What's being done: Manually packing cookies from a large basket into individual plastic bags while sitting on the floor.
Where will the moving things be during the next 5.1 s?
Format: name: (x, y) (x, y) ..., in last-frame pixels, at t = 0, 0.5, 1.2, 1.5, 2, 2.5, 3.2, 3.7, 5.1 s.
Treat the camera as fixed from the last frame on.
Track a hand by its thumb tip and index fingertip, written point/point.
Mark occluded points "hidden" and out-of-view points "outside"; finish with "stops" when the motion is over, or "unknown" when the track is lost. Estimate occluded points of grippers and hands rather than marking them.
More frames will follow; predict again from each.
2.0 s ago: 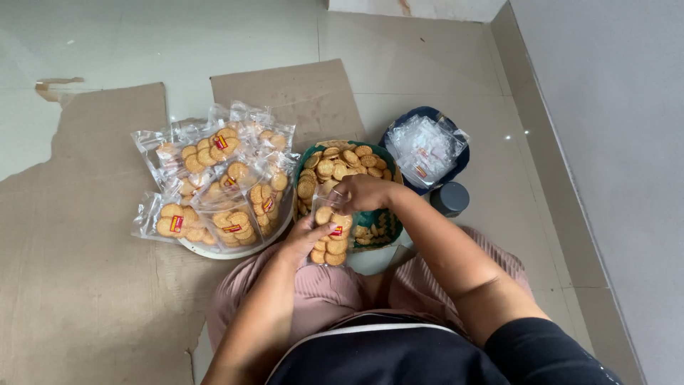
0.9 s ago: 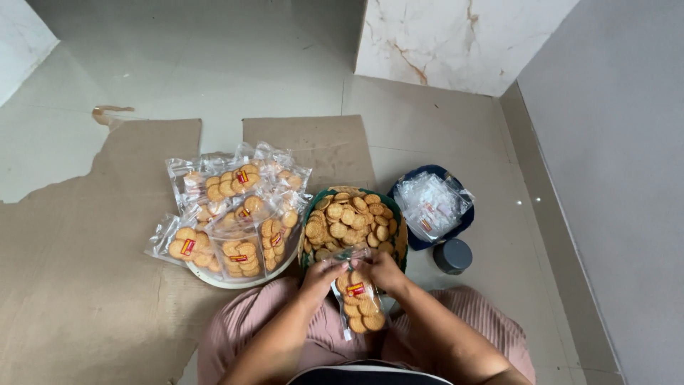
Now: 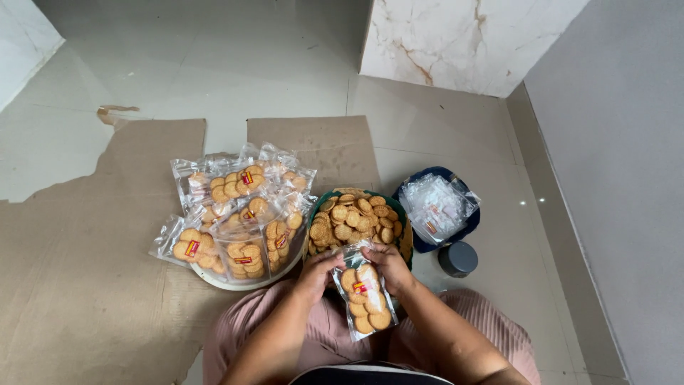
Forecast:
right hand: (363, 250)/(360, 252) (353, 263)/(355, 263) (360, 247)/(363, 253) (362, 243)/(368, 256) (344, 257)/(348, 264) (364, 248)/(363, 256) (355, 259)/(359, 261) (363, 250)/(363, 258) (367, 249)/(368, 253)

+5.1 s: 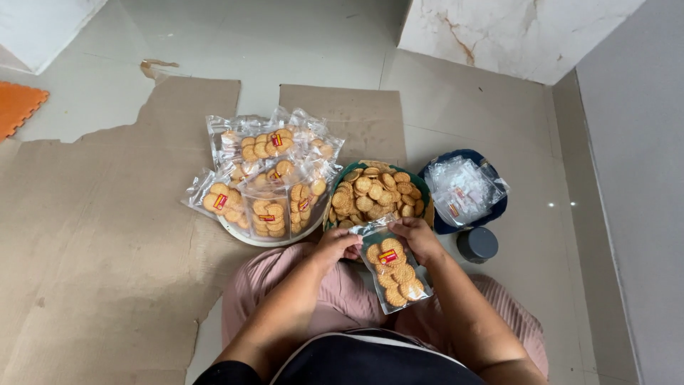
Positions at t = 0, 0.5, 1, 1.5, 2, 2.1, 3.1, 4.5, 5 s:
clear plastic bag full of cookies: (390, 265) (387, 266) (379, 243) (353, 227) (177, 169) (197, 176) (240, 201) stops
left hand: (360, 238)/(361, 239) (361, 235)/(360, 236) (359, 224)/(359, 227) (349, 243)/(350, 227) (189, 186)/(180, 181) (206, 191)/(200, 187) (286, 207)/(278, 184) (348, 233)/(346, 226) (349, 232)/(348, 225)
right hand: (390, 225)/(390, 230) (387, 225)/(387, 232) (406, 211)/(404, 218) (399, 212)/(394, 206) (426, 210)/(421, 204) (410, 243)/(408, 237) (408, 253)/(408, 249) (441, 214)/(450, 217) (446, 219)/(460, 200)

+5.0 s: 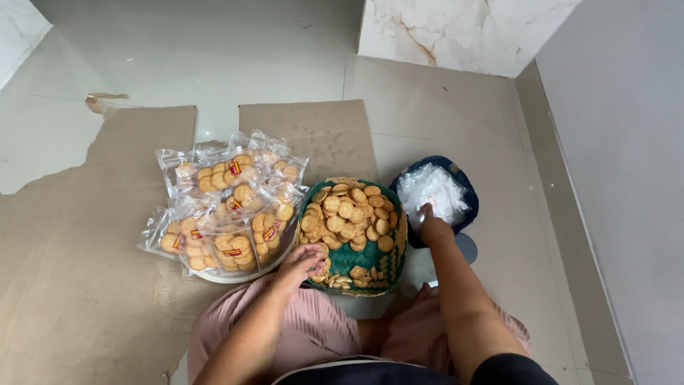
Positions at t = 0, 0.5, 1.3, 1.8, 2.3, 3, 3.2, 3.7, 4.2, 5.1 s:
clear plastic bag with red label: (430, 198) (432, 202) (435, 205) (382, 203) (310, 271) (337, 270) (328, 269) (317, 277) (319, 282) (328, 307)
left hand: (319, 255)/(319, 247) (320, 254)/(320, 247) (321, 255)/(320, 246) (312, 240)/(331, 234) (313, 239)/(320, 232) (324, 258)/(319, 255) (289, 245)/(331, 241) (279, 247)/(333, 239) (292, 254)/(329, 236) (336, 284)/(352, 273)
right hand: (420, 226)/(431, 204) (421, 225)/(425, 223) (459, 205)/(459, 217) (396, 230)/(400, 237) (315, 325)/(315, 282) (347, 276)/(345, 263) (337, 283)/(337, 276) (326, 292)/(328, 287) (323, 294)/(326, 296) (350, 296)/(356, 290)

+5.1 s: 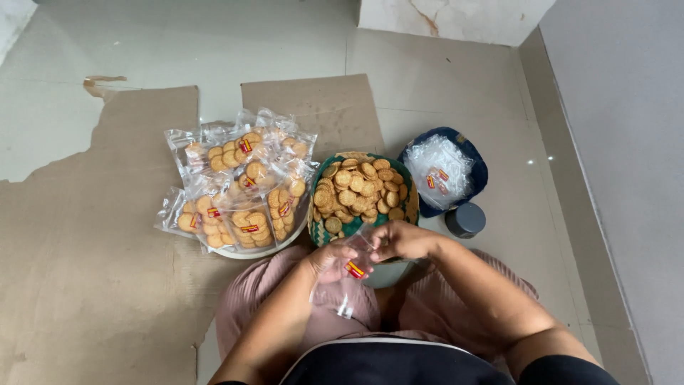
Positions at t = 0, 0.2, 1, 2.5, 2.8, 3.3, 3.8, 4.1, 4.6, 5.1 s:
clear plastic bag with red label: (351, 273) (369, 251) (346, 244) (328, 237) (338, 245) (338, 243) (347, 215) (348, 212) (326, 196) (329, 199)
round golden cookie: hidden hidden hidden (392, 202) (388, 192) (352, 225) (350, 219) (343, 215) (317, 204) (318, 206)
left hand: (355, 252)/(371, 241) (355, 269)/(378, 243) (329, 217)/(361, 221) (306, 211)/(340, 215) (324, 218)/(353, 225) (321, 221)/(349, 225) (283, 204)/(339, 209) (343, 236)/(339, 226) (318, 212)/(321, 216) (319, 215)/(321, 220)
right hand: (371, 262)/(376, 256) (389, 240)/(395, 234) (356, 225)/(363, 223) (391, 210)/(395, 206) (392, 195)/(398, 189) (366, 205)/(363, 206) (375, 209)/(383, 206) (376, 212)/(376, 208) (381, 207)/(382, 203) (387, 220)/(382, 211)

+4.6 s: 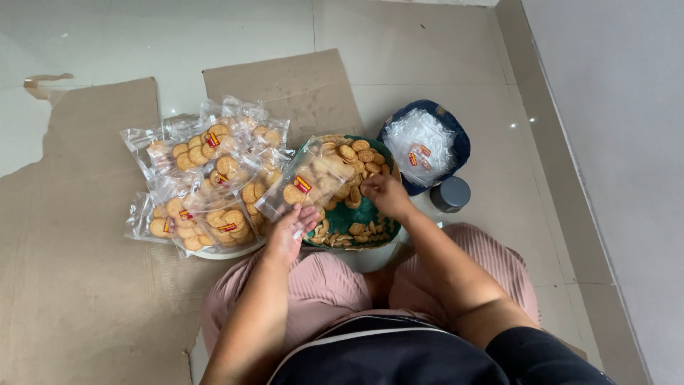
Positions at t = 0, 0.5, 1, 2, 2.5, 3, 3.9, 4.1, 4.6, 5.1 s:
clear plastic bag with red label: (302, 185) (306, 187) (314, 193) (320, 199) (321, 201) (324, 203) (345, 226) (345, 242) (345, 233) (332, 198)
round golden cookie: (294, 194) (296, 196) (303, 199) (310, 201) (310, 199) (308, 202) (329, 232) (333, 255) (330, 253) (304, 210)
round golden cookie: hidden (363, 196) (374, 165) (351, 192) (334, 209) (328, 215) (346, 240) (351, 256) (350, 260) (313, 226)
left hand: (296, 202)/(300, 205) (297, 205)/(300, 210) (306, 209)/(307, 213) (312, 213)/(308, 215) (316, 214)/(311, 217) (312, 210)/(311, 214) (293, 202)/(333, 210) (341, 242)/(343, 238) (348, 253)/(349, 245) (305, 204)/(306, 199)
right hand: (362, 190)/(363, 186) (370, 202)/(363, 193) (382, 163)/(387, 159) (358, 181)/(361, 179) (350, 215)/(343, 200) (346, 216)/(338, 204) (371, 228)/(362, 221) (355, 237)/(355, 228) (349, 212)/(353, 206) (357, 181)/(360, 182)

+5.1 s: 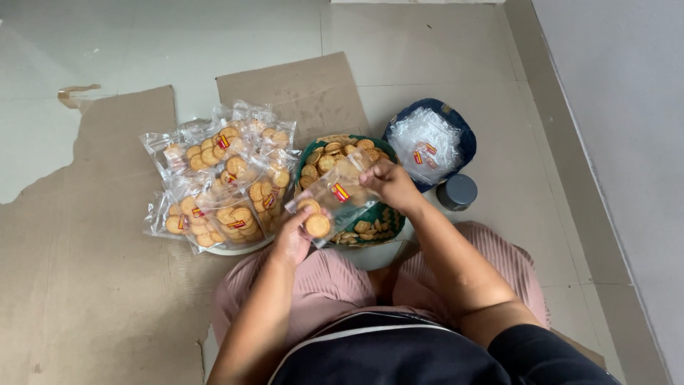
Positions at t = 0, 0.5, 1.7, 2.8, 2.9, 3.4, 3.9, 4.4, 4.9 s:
clear plastic bag with red label: (336, 197) (320, 197) (295, 175) (324, 198) (325, 198) (327, 202) (331, 213) stops
round golden cookie: (309, 209) (294, 207) (276, 195) (295, 207) (297, 207) (300, 209) stops
round golden cookie: (317, 225) (302, 223) (290, 208) (303, 223) (304, 224) (306, 225) (306, 232) stops
round golden cookie: hidden hidden (338, 214) (380, 167) (379, 169) (360, 191) (325, 219) (326, 218) (326, 212)
left hand: (309, 203)/(311, 198) (291, 200)/(305, 193) (276, 193)/(284, 191) (298, 207)/(306, 195) (299, 208)/(307, 196) (303, 210)/(310, 199) (318, 221)/(315, 205) (320, 225)/(315, 211) (314, 214)/(311, 213)
right hand: (360, 179)/(363, 181) (355, 196)/(357, 190) (345, 216)/(336, 204) (385, 168)/(390, 157) (382, 170)/(387, 158) (366, 183)/(365, 180) (348, 224)/(343, 218) (341, 226)/(336, 207) (342, 219)/(340, 204)

